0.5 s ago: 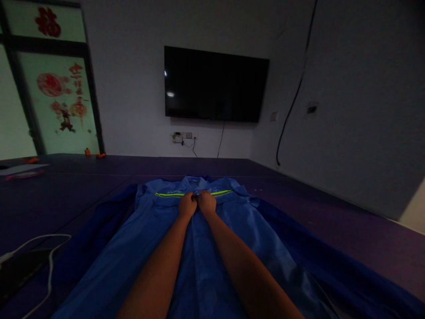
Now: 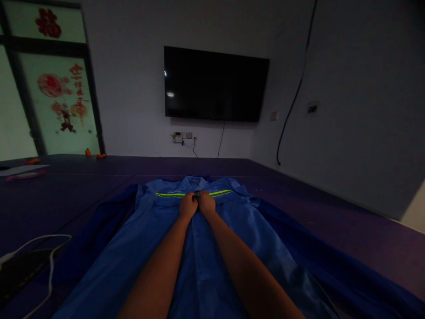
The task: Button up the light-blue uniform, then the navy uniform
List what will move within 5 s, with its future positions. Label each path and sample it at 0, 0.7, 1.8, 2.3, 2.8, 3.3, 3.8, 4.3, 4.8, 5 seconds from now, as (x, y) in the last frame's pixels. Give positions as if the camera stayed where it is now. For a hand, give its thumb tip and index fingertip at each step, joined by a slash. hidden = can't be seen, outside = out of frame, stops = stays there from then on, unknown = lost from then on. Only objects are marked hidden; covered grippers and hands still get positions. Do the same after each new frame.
left hand: (194, 199)/(197, 198) (194, 199)/(196, 198) (194, 200)/(196, 196) (194, 198)/(196, 195) (194, 198)/(197, 194) (194, 198)/(196, 194) (194, 198)/(197, 194) (195, 199)/(197, 193) (193, 197)/(195, 189) (195, 196)/(197, 188)

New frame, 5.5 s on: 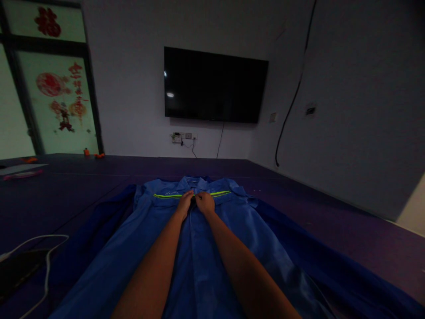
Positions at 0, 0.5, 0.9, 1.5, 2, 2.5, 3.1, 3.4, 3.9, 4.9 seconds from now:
left hand: (194, 192)/(195, 191) (195, 197)/(193, 192) (194, 198)/(193, 198) (183, 195)/(183, 191) (186, 187)/(189, 187) (188, 182)/(187, 183) (187, 207)/(189, 210) (185, 212)/(189, 212) (185, 208)/(185, 208) (188, 209)/(192, 211)
right hand: (197, 196)/(195, 199) (197, 201)/(198, 199) (192, 202)/(197, 195) (209, 197)/(209, 188) (202, 189)/(197, 187) (205, 179)/(202, 177) (196, 208)/(190, 206) (197, 209)/(192, 210) (193, 207)/(194, 210) (193, 205)/(194, 209)

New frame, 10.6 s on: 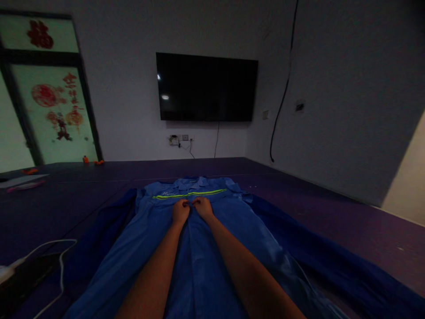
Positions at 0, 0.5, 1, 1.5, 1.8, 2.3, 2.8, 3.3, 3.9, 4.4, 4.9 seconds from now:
left hand: (186, 207)/(190, 202) (186, 207)/(191, 203) (184, 204)/(189, 201) (182, 200)/(188, 200) stops

